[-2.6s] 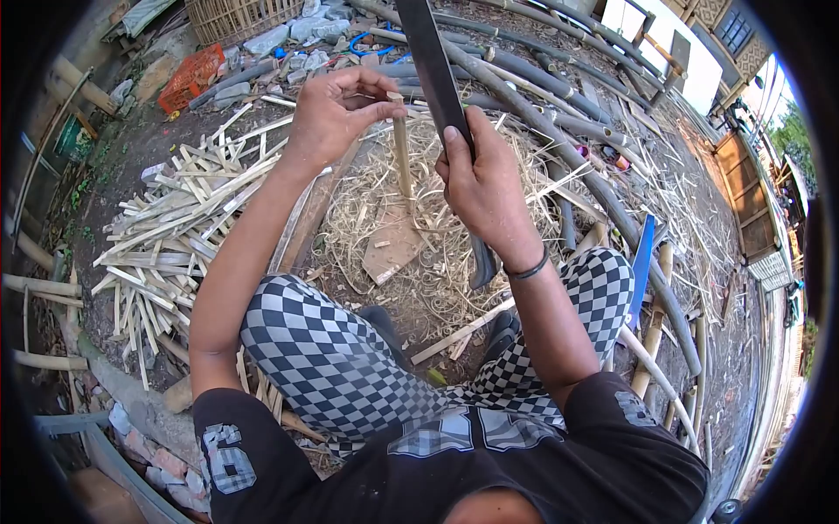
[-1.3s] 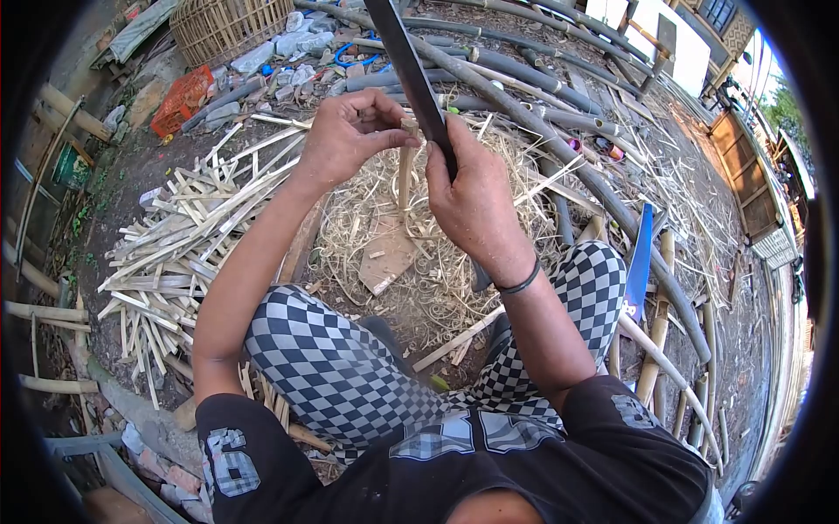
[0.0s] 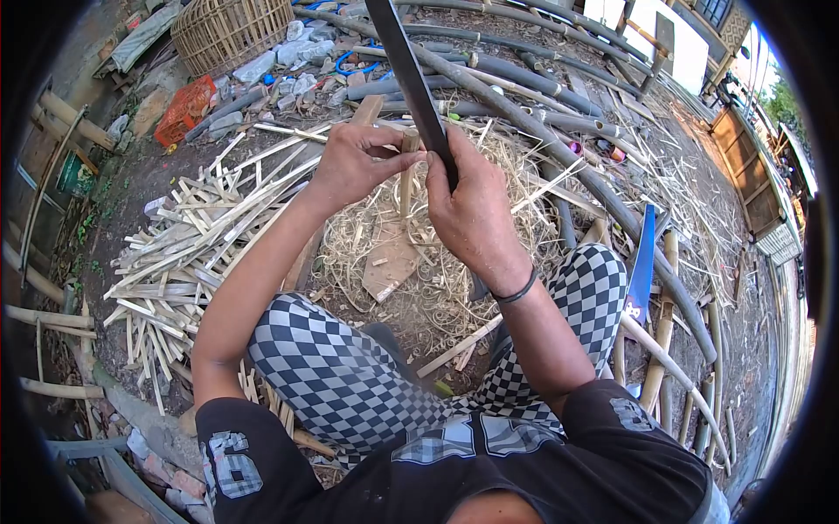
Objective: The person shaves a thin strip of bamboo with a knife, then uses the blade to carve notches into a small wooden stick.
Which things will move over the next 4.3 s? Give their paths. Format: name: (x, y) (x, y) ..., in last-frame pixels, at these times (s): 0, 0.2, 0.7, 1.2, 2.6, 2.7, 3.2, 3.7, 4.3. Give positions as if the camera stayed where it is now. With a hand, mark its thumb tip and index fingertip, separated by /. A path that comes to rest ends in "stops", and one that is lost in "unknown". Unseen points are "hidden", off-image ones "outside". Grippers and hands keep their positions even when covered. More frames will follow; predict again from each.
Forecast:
long dark-bladed knife: (423, 111) (426, 110) (437, 105) (436, 106) (421, 106) (418, 108) (390, 185) (384, 199) (409, 244)
thin bamboo strip: (406, 186) (407, 186) (411, 185) (403, 182) (407, 178) (406, 179) (390, 174) (369, 197) (357, 192)
left hand: (418, 156)/(410, 141) (418, 158)/(407, 146) (426, 153)/(413, 145) (423, 149)/(413, 136) (408, 124)/(408, 107) (402, 124)/(404, 108) (382, 118)/(377, 99) (347, 97)/(367, 118) (382, 108)/(380, 115)
right hand: (437, 153)/(434, 135) (438, 153)/(436, 135) (445, 153)/(443, 140) (444, 148)/(445, 132) (439, 139)/(447, 137) (440, 133)/(445, 128) (414, 212)/(411, 200) (389, 213)/(387, 217) (420, 255)/(420, 247)

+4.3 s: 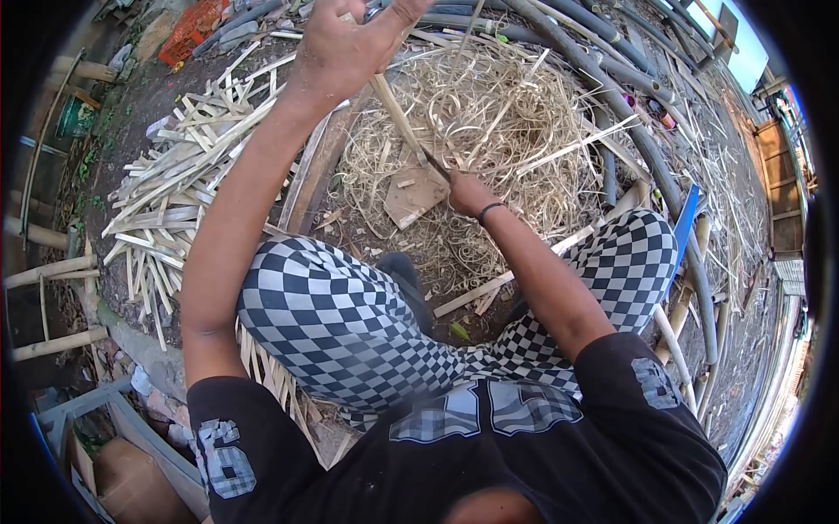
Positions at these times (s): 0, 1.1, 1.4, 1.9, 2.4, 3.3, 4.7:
long dark-bladed knife: (440, 169) (460, 77) (471, 49) (424, 56) (371, 74) (397, 110) (432, 161)
thin bamboo strip: (391, 105) (426, 71) (445, 69) (404, 54) (387, 99) (399, 105) (373, 111)
left hand: outside/(435, 5) outside (420, 6)/outside (381, 2)/outside (296, 33)/(281, 29) (319, 39)/(304, 35) (273, 49)/(259, 48)
right hand: (452, 184)/(453, 174) (466, 98)/(460, 97) (480, 86)/(481, 87) (437, 113)/(445, 104) (403, 147)/(400, 120) (423, 149)/(414, 131) (441, 182)/(442, 173)

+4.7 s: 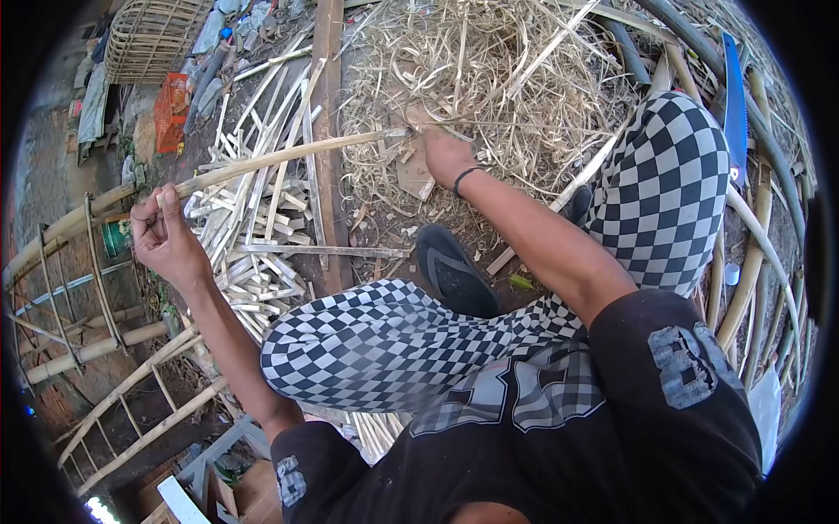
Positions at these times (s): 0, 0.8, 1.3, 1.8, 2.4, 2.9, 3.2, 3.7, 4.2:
long dark-bladed knife: (410, 128) (424, 134) (312, 146) (313, 141) (367, 147) (419, 144) (424, 144) (357, 135) (360, 143)
thin bamboo strip: (282, 155) (292, 158) (276, 172) (278, 170) (287, 169) (283, 164) (282, 155) (288, 167) (287, 171)
left hand: (167, 191)/(160, 197) (179, 185)/(178, 167) (150, 182)/(182, 203) (142, 187)/(177, 208) (144, 187)/(177, 210) (134, 183)/(171, 198) (130, 173)/(168, 174) (150, 172)/(188, 198) (152, 182)/(185, 208)
right hand: (429, 145)/(428, 135) (451, 165)/(451, 154) (372, 178)/(361, 160) (361, 171)/(351, 152) (394, 167)/(385, 152) (442, 168)/(438, 156) (449, 171)/(449, 158) (395, 174)/(394, 157) (392, 169)/(384, 154)

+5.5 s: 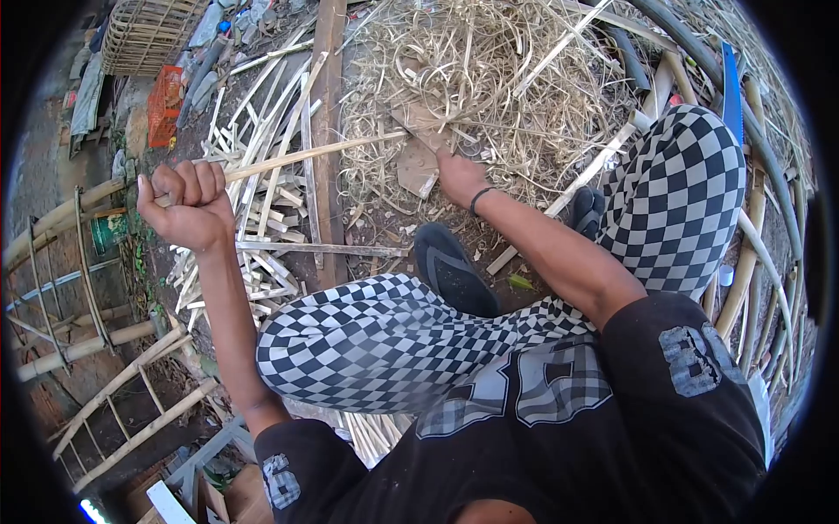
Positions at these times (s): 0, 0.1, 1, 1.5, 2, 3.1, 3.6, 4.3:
long dark-bladed knife: (422, 141) (408, 147) (326, 149) (318, 148) (408, 134) (335, 139) (378, 140) (395, 143)
left hand: (142, 170)/(173, 197) (143, 169)/(175, 197) (149, 171)/(170, 209) (160, 178)/(182, 216) (154, 164)/(174, 207) (142, 169)/(164, 184) stops
right hand: (447, 167)/(444, 157) (437, 175)/(434, 161) (372, 170)/(358, 154) (383, 170)/(369, 156) (431, 161)/(426, 147) (369, 164)/(359, 147) (407, 158)/(401, 146) (428, 167)/(423, 154)

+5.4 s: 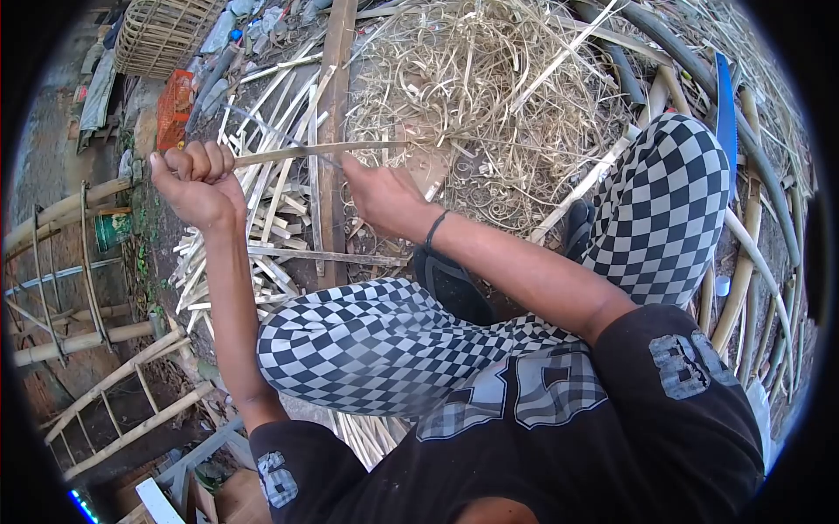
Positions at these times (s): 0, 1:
long dark-bladed knife: (325, 159) (415, 145)
right hand: (365, 182)/(359, 166) (437, 179)/(437, 166)

